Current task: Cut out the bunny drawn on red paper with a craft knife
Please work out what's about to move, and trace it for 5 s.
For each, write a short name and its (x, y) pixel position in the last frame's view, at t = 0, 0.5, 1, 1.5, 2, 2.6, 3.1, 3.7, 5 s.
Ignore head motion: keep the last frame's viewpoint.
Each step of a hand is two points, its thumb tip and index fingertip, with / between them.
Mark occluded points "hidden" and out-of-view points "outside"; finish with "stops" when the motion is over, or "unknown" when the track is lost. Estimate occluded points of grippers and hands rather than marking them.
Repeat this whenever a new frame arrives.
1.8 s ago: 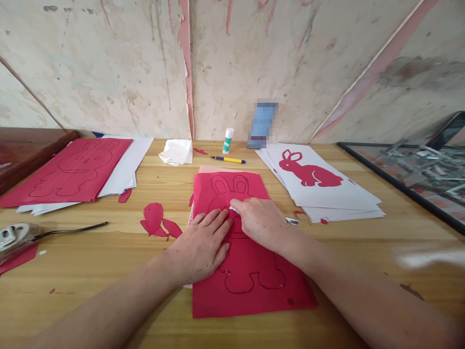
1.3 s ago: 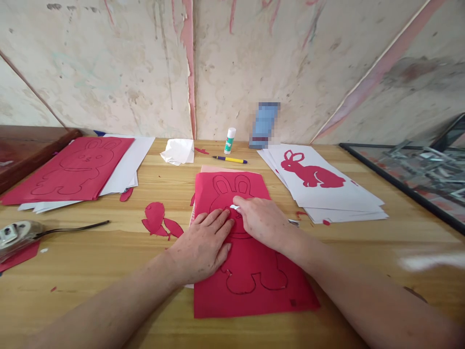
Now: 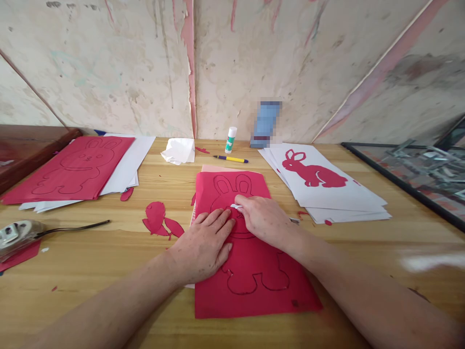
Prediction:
silver craft knife: (265, 214) (266, 213) (267, 214) (257, 194) (253, 191) (255, 192) (264, 208) (255, 240) (254, 240)
right hand: (241, 207)/(240, 211) (245, 209)/(239, 212) (243, 206)/(243, 211) (244, 201)/(233, 205) (242, 201)/(232, 206) (242, 201)/(234, 205) (241, 201)/(240, 205) (234, 212)/(235, 213) (233, 211)/(233, 213)

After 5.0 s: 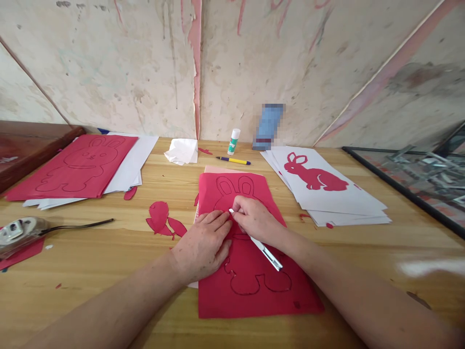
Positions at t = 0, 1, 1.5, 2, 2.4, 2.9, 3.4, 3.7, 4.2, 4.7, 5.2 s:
silver craft knife: (256, 241) (265, 242) (266, 227) (264, 221) (268, 218) (273, 206) stops
right hand: (236, 212)/(236, 215) (241, 214)/(241, 217) (242, 217)/(241, 222) (244, 216)/(238, 222) (243, 216)/(240, 223) (251, 200)/(251, 201) (252, 209)/(251, 214) (251, 209)/(250, 214) (252, 209)/(251, 215) (252, 209)/(251, 216) (254, 213)/(248, 218)

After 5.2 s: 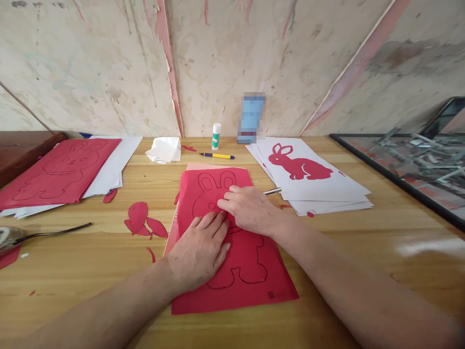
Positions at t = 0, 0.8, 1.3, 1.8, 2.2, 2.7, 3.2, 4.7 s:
silver craft knife: (252, 198) (254, 198) (255, 199) (256, 199) (256, 199) (257, 205) (255, 234) (253, 237)

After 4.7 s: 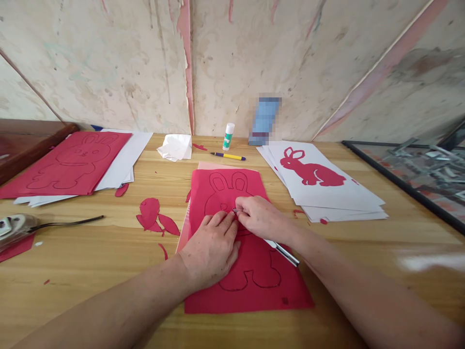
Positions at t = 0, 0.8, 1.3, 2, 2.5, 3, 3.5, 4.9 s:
silver craft knife: (267, 240) (268, 239) (268, 237) (269, 236) (273, 235) (266, 230) (268, 244) (268, 198)
right hand: (242, 212)/(246, 216) (241, 212)/(242, 216) (242, 215)/(240, 218) (242, 216)/(240, 219) (245, 213)/(245, 219) (243, 201)/(243, 208) (247, 212)/(249, 220) (256, 206)/(245, 212)

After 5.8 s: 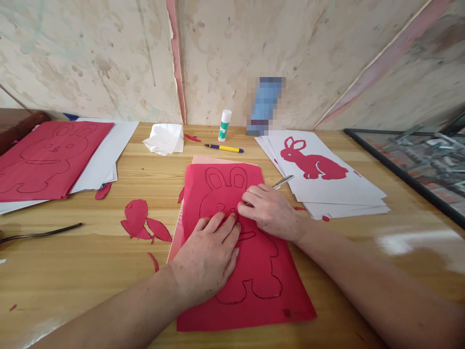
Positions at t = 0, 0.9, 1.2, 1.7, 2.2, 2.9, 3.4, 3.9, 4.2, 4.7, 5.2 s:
silver craft knife: (267, 192) (272, 219) (271, 200) (267, 192) (262, 190) (262, 189) (261, 189) (262, 189) (268, 193) (270, 251) (270, 250)
right hand: (246, 204)/(242, 211) (247, 212)/(247, 219) (257, 205)/(246, 213) (254, 202)/(245, 211) (251, 199)/(244, 211) (252, 199)/(244, 210) (250, 199)/(244, 210) (251, 199)/(243, 210) (251, 199)/(248, 207) (243, 212)/(245, 217) (243, 212)/(245, 217)

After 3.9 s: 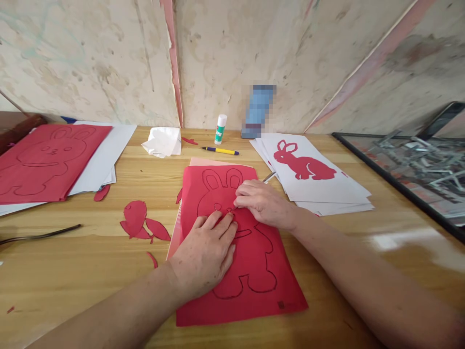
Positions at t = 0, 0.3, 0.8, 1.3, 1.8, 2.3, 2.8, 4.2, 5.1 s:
silver craft knife: (256, 189) (262, 193) (265, 248) (264, 247) (263, 247) (263, 248) (267, 245) (265, 247) (269, 247)
right hand: (246, 199)/(239, 209) (246, 198)/(244, 206) (239, 212)/(241, 216) (239, 211)/(241, 216) (239, 211)/(240, 216) (240, 212)/(241, 216) (238, 213)/(241, 217) (239, 213)/(240, 219) (241, 218)/(243, 219)

